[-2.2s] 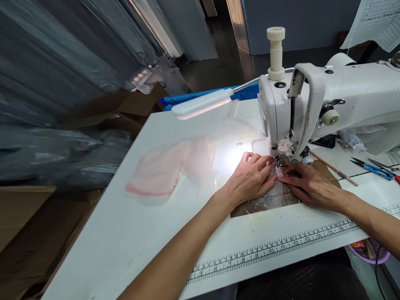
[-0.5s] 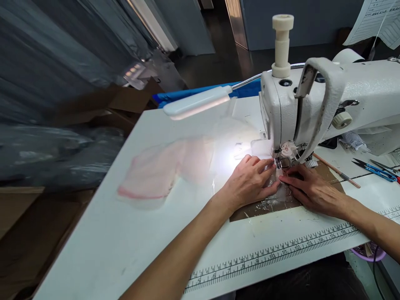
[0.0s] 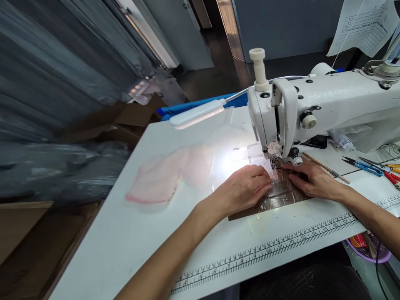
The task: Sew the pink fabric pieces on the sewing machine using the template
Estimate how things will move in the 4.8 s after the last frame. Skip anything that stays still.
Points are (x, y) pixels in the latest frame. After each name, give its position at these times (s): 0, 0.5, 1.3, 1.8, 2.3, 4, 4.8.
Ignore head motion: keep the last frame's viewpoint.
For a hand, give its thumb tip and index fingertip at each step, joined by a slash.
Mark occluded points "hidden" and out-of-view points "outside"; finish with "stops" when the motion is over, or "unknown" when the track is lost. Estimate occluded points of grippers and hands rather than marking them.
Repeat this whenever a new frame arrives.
sheer pale pink fabric piece: (267, 171) (268, 172) (268, 174) (268, 174) (264, 169) (259, 160) (259, 161)
left hand: (270, 183)/(270, 185) (270, 187)/(272, 190) (274, 190)/(274, 193) (274, 201)/(277, 196) (271, 199)/(274, 191) (274, 189)/(269, 173) (265, 168)/(264, 167)
right hand: (289, 176)/(278, 170) (291, 174)/(281, 171) (287, 181)/(274, 174) (285, 184)/(273, 178) (282, 181)/(272, 174) (290, 158)/(288, 168) (290, 167)/(290, 173)

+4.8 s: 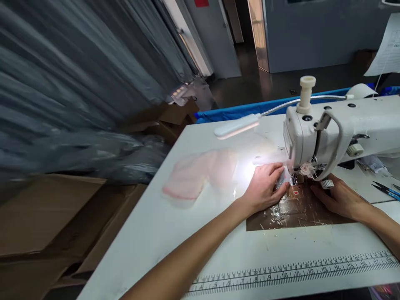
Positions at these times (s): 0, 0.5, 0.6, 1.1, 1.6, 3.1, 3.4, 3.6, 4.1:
sheer pale pink fabric piece: (281, 173) (259, 132) (258, 130) hidden hidden hidden hidden hidden hidden
sheer pale pink fabric piece: hidden hidden hidden hidden hidden (207, 175) (269, 208) (283, 211) (285, 205)
left hand: (287, 181)/(285, 179) (270, 132)/(266, 144) (268, 132)/(265, 135) (256, 147)/(264, 146) (259, 148)/(260, 147) (200, 177)/(207, 176) (275, 225)/(284, 225) outside/(332, 265) (277, 204)/(280, 195)
right hand: (314, 184)/(312, 190) (313, 186)/(304, 183) (313, 185)/(305, 183) stops

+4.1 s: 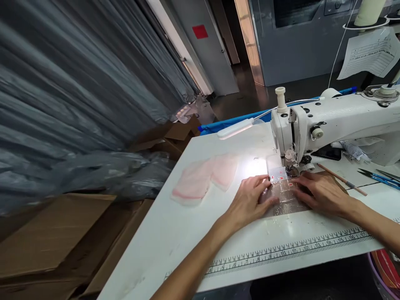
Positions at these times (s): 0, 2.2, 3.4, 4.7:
right hand: (294, 191)/(289, 184) (301, 185)/(303, 183) (294, 193)/(284, 189) (297, 189)/(285, 184)

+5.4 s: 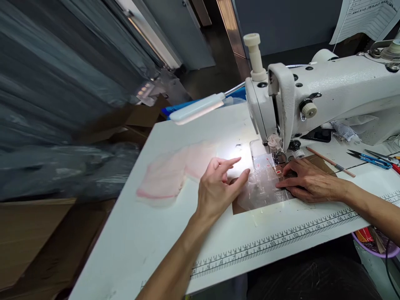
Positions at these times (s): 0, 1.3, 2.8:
sheer pale pink fabric piece: (261, 183) (270, 180) (270, 165)
left hand: (249, 171)/(244, 161) (273, 171)/(271, 160) (273, 178)/(275, 181)
right hand: (287, 188)/(274, 187) (286, 178)/(274, 178) (285, 175)/(274, 169)

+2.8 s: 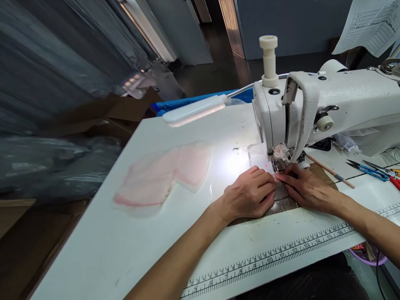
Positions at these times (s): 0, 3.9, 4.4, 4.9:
sheer pale pink fabric piece: (270, 173) (236, 135) (230, 128) hidden
left hand: (274, 188)/(275, 191) (239, 128)/(236, 131) (220, 123)/(220, 128) (154, 149)/(152, 140)

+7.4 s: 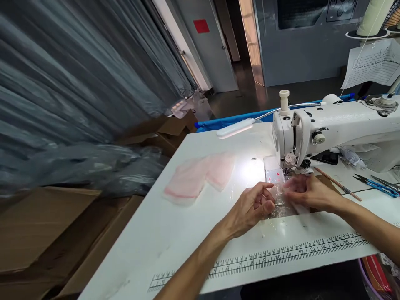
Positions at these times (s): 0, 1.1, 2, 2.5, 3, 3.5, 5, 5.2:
sheer pale pink fabric piece: (283, 193) (278, 193) (280, 194) (281, 194) (282, 195) (281, 195) (283, 187) (283, 184)
left hand: (278, 201)/(276, 187) (274, 195)/(266, 182) (277, 189)/(276, 187) (284, 188)/(283, 180) stops
right hand: (283, 194)/(283, 191) (298, 195)/(285, 194) (301, 204)/(288, 207) (296, 197)/(285, 197) (295, 194)/(284, 192) (296, 194)/(284, 191) (295, 191)/(284, 187) (296, 189)/(286, 185)

